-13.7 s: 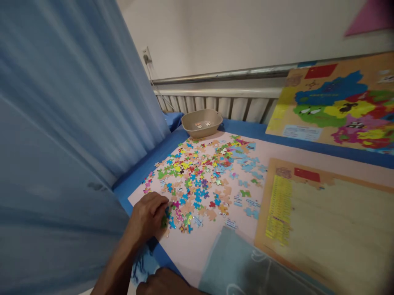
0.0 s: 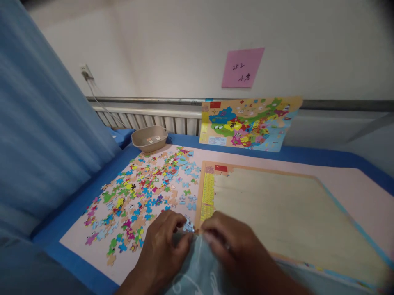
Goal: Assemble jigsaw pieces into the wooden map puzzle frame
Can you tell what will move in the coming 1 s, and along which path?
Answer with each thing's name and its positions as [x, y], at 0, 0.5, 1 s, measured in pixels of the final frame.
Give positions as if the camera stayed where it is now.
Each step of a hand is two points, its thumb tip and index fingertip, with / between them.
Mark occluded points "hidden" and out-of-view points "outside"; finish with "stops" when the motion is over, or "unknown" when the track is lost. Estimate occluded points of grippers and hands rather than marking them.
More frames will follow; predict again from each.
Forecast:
light blue jigsaw piece with printed text: [188, 227] [209, 237] [210, 236]
left hand: [181, 230]/[184, 230] [203, 238]/[205, 237] [206, 239]/[208, 236]
right hand: [210, 226]/[208, 234] [220, 232]/[215, 234] [219, 238]/[213, 237]

